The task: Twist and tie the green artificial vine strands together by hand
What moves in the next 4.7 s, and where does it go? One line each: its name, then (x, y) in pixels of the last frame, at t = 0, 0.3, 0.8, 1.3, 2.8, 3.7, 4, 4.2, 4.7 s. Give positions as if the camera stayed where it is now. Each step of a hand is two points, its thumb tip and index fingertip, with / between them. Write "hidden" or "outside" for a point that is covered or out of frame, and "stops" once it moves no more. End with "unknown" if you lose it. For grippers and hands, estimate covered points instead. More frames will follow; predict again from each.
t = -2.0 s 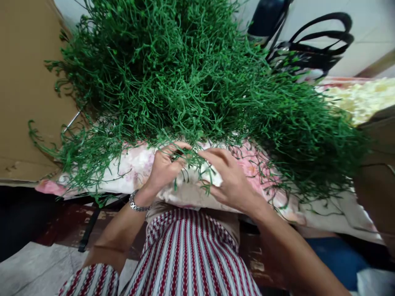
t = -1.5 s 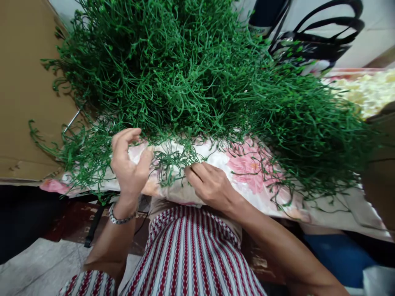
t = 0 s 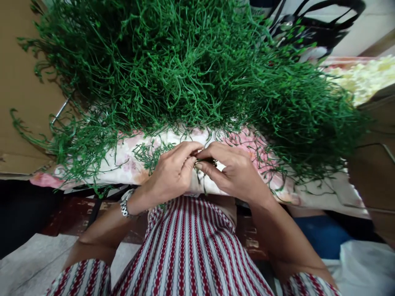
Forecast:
bunch of green artificial vine strands: (195, 164) (197, 166) (200, 172) (197, 169) (198, 185) (200, 179) (199, 187) (202, 199) (201, 191)
left hand: (192, 158)/(207, 150) (192, 161)/(198, 161) (196, 167)/(202, 166) (193, 164)/(196, 168) (187, 179)/(185, 189) (194, 173)/(201, 176) (193, 175)/(202, 179) (190, 194)/(194, 203) (188, 183)/(191, 191)
right hand: (201, 162)/(197, 161) (219, 155)/(215, 152) (203, 167)/(202, 164) (200, 171)/(200, 164) (210, 182)/(211, 190) (197, 180)/(202, 182) (199, 179)/(201, 186) (201, 195)/(206, 201) (204, 187)/(212, 192)

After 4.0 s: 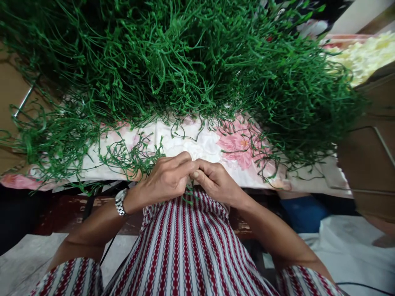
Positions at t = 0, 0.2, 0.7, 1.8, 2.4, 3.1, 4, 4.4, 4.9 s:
bunch of green artificial vine strands: (191, 181) (196, 192) (194, 184) (193, 157) (193, 159) (197, 196) (191, 155) (192, 164) (170, 184)
left hand: (185, 169)/(194, 172) (182, 188)/(186, 197) (179, 177)/(184, 184) (196, 146)/(197, 146) (191, 156)/(194, 162) (194, 194)/(181, 203) (193, 142)/(193, 145) (184, 165)/(182, 174) (180, 179)/(180, 188)
right hand: (191, 173)/(194, 179) (195, 188)/(200, 194) (197, 180)/(206, 184) (193, 155)/(197, 157) (194, 160)/(195, 153) (198, 201)/(212, 201) (189, 158)/(190, 154) (196, 166)/(196, 169) (214, 194)/(215, 199)

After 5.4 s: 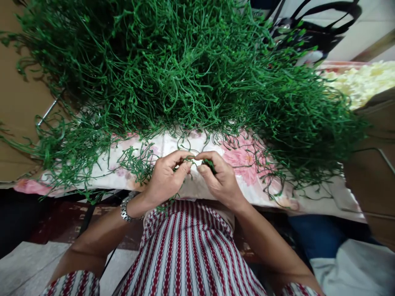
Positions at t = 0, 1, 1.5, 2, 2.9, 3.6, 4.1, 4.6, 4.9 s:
bunch of green artificial vine strands: (193, 163) (191, 175) (199, 166) (190, 159) (192, 165) (191, 168) (193, 170) (186, 165) (192, 165)
left hand: (190, 162)/(195, 159) (192, 160)/(190, 168) (208, 157)/(209, 159) (207, 135)/(210, 141) (191, 163)/(189, 164) (189, 163)/(194, 165) (189, 165)/(193, 167) (186, 162)/(185, 163) (190, 165)/(186, 168)
right hand: (198, 166)/(197, 160) (204, 189)/(209, 192) (319, 78)/(327, 72) unknown

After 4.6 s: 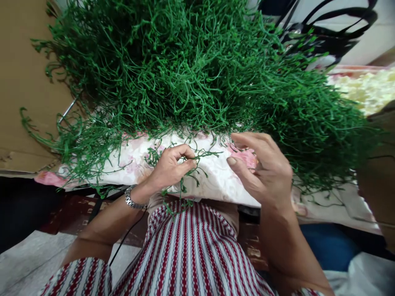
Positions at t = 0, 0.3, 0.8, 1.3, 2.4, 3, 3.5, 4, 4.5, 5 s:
bunch of green artificial vine strands: (193, 164) (199, 164) (202, 172) (201, 171) (204, 196) (204, 189) (204, 229) (175, 196) (193, 177) (200, 179)
left hand: (193, 161)/(192, 163) (197, 164)/(193, 167) (197, 169)/(200, 175) (196, 168)/(199, 173) (190, 194)/(194, 203) (194, 188)/(194, 194) (186, 224)/(186, 232) (176, 183)/(181, 201) (198, 161)/(197, 161) (194, 171)/(200, 171)
right hand: (222, 160)/(222, 137) (200, 166)/(193, 157) (208, 170)/(203, 168) (202, 172)/(201, 173) (205, 200)/(210, 204) (208, 191)/(209, 196) (218, 232)/(218, 243) (242, 214)/(250, 228) (197, 176)/(198, 155) (200, 177)/(199, 173)

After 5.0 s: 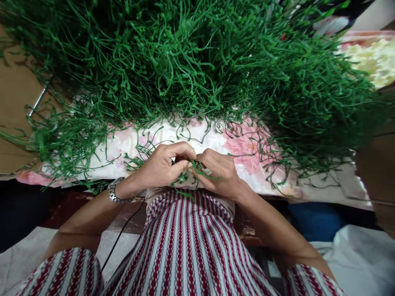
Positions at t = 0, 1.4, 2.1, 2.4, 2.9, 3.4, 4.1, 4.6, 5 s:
bunch of green artificial vine strands: (193, 169) (193, 172) (191, 192) (188, 195) (184, 197) (195, 188) (194, 186) (193, 169) (195, 179)
left hand: (186, 161)/(192, 161) (186, 166)/(189, 166) (186, 182)/(179, 194) (191, 182)/(181, 194) (190, 188)/(190, 195) (186, 179)/(182, 190) (182, 169)/(186, 176) (194, 154)/(192, 162) (188, 167)/(181, 177)
right hand: (193, 166)/(193, 162) (197, 168)/(197, 166) (192, 191)/(201, 192) (193, 184)/(198, 188) (196, 186)/(198, 189) (196, 185)/(201, 186) (250, 158)/(245, 166) (198, 154)/(192, 149) (205, 172)/(200, 176)

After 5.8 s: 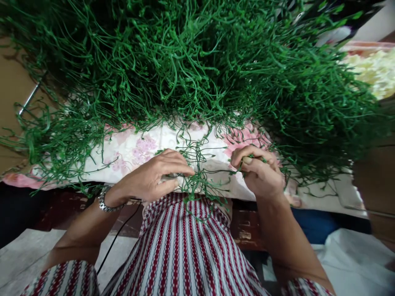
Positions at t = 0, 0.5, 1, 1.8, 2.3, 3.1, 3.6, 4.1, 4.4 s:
bunch of green artificial vine strands: (197, 179) (198, 180) (204, 183) (200, 182) (197, 188) (195, 179) (200, 173) (200, 178) (182, 203)
left hand: (180, 179)/(197, 176) (199, 149)/(194, 156) (204, 161)/(210, 158) (201, 165)/(201, 164) (201, 173)/(204, 179) (208, 157)/(213, 160) (207, 157)/(209, 160) (203, 172)/(199, 181) (183, 192)/(178, 206)
right hand: (242, 160)/(235, 164) (248, 153)/(241, 161) (217, 165)/(212, 164) (208, 165)/(207, 164) (206, 178)/(201, 166) (242, 164)/(237, 168) (205, 168)/(206, 165) (218, 174)/(216, 180) (241, 199)/(245, 210)

